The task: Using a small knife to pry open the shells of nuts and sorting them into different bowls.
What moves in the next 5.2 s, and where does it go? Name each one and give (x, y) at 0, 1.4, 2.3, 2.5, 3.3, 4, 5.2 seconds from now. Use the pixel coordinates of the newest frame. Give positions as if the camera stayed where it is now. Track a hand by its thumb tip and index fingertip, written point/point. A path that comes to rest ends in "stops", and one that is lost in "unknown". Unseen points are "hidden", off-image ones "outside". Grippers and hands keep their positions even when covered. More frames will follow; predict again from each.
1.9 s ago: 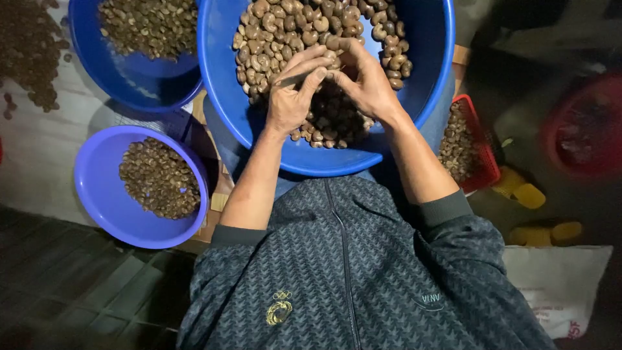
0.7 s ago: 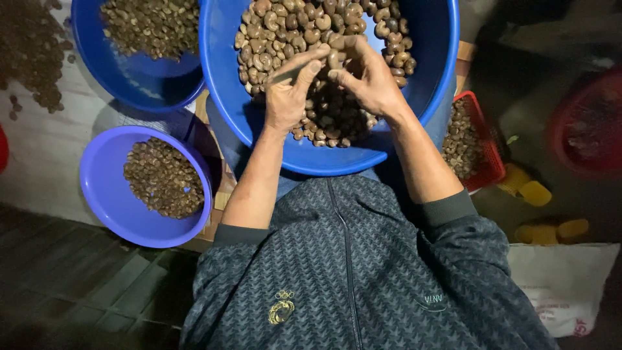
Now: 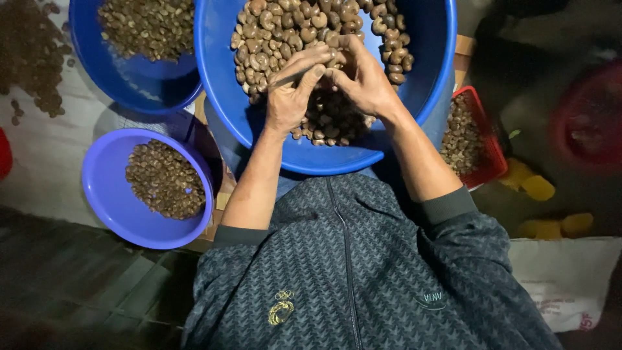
small knife: (294, 78) (286, 74) (287, 81) (295, 79) (281, 76) (277, 79) (271, 75)
brown cashew nut: (334, 59) (497, 135) hidden hidden hidden hidden hidden
left hand: (324, 71)/(329, 58) (309, 66)/(311, 53) (306, 67)/(305, 57) (308, 67)/(308, 58) (304, 68)/(306, 52) (306, 70)/(311, 60) (300, 66)/(305, 54)
right hand: (328, 74)/(329, 47) (483, 134)/(498, 125) (349, 70)/(333, 44) (344, 72)/(339, 48) (318, 71)/(314, 39) (323, 74)/(310, 45) (316, 73)/(313, 39)

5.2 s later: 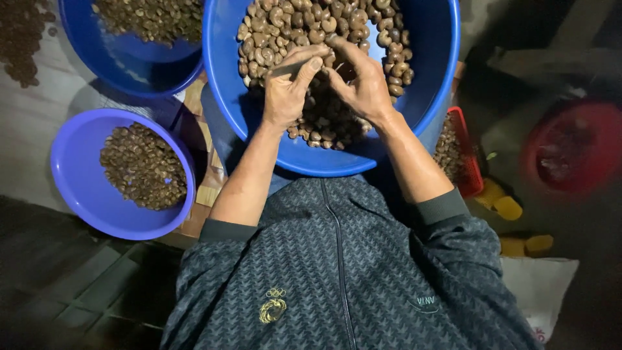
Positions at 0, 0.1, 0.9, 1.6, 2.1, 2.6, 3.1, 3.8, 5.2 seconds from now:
small knife: (290, 69) (292, 69) (294, 72) (291, 69) (291, 66) (296, 70) (301, 70) (304, 79) (298, 76)
brown cashew nut: (328, 59) (330, 59) (333, 55) (334, 55) (335, 55) (484, 100) hidden hidden hidden
right hand: (332, 73)/(334, 40) (333, 73)/(333, 38) (333, 63)/(320, 45) (328, 70)/(325, 42) (333, 70)/(330, 44) (477, 102)/(479, 92) (458, 160)/(472, 150) (353, 92)/(347, 75) (337, 71)/(328, 45)

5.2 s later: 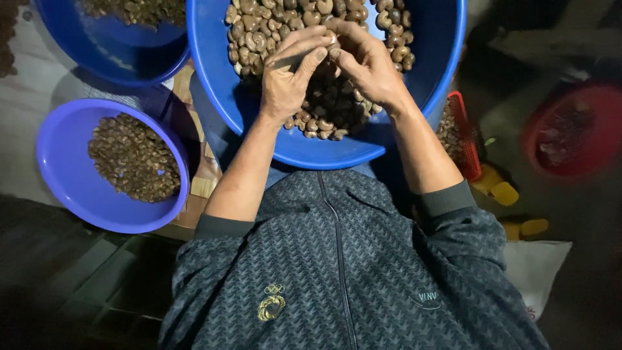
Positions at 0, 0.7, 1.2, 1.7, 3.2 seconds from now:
right hand: (335, 54)/(326, 25) (321, 61)/(323, 32) (324, 54)/(330, 24) (324, 60)/(332, 27) (329, 54)/(333, 21)

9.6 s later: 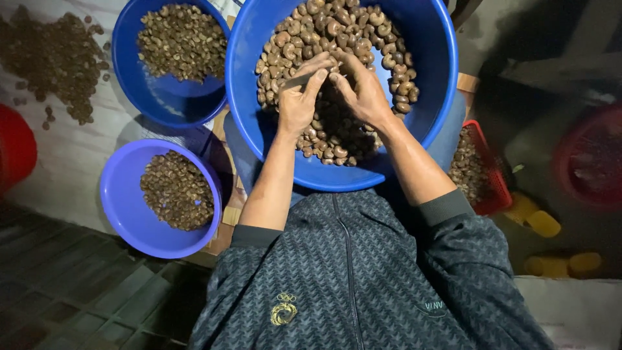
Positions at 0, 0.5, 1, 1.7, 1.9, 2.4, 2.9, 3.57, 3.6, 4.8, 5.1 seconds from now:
brown cashew nut: (334, 66) (333, 68) (335, 64) (339, 62) (341, 62) (367, 54) hidden hidden hidden hidden hidden
left hand: (324, 74)/(330, 65) (320, 71)/(325, 61) (322, 73)/(328, 61) (326, 74)/(330, 60) (328, 75)/(334, 64) (324, 72)/(326, 61) (320, 78)/(316, 72) (316, 73)/(319, 62) (316, 72)/(318, 60) (317, 69)/(322, 56) (320, 72)/(326, 63)
right hand: (335, 79)/(336, 55) (337, 81)/(333, 59) (342, 68)/(331, 59) (351, 65)/(335, 56) (353, 64)/(337, 59) (378, 58)/(369, 50) (489, 151)/(485, 150) (353, 98)/(345, 87) (348, 101)/(340, 89) (331, 70)/(325, 55) (331, 72)/(329, 48)

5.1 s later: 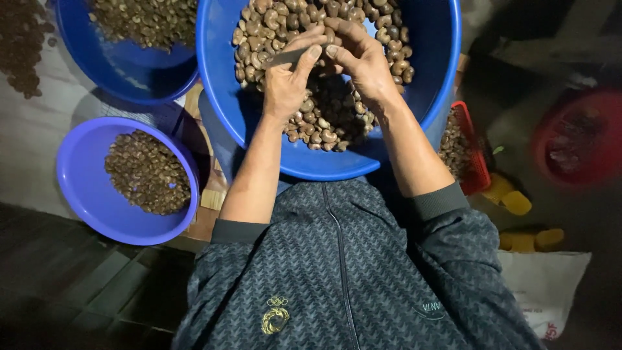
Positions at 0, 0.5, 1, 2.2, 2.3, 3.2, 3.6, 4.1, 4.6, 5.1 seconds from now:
brown cashew nut: (330, 42) (327, 45) (327, 42) (324, 47) (325, 47) (332, 42) (354, 39) hidden hidden hidden
left hand: (319, 51)/(326, 41) (316, 50)/(321, 40) (312, 48)/(319, 37) (312, 47)/(319, 38) (316, 49)/(323, 40) (319, 51)/(325, 36) (318, 49)/(322, 36) (321, 58)/(312, 75) (321, 55)/(320, 55) (315, 51)/(316, 41)
right hand: (330, 51)/(328, 22) (328, 61)/(326, 29) (330, 53)/(325, 28) (326, 64)/(329, 32) (326, 64)/(330, 33) (342, 45)/(324, 32) (360, 43)/(347, 38) (495, 128)/(492, 124) (484, 98)/(484, 82) (331, 74)/(328, 56)

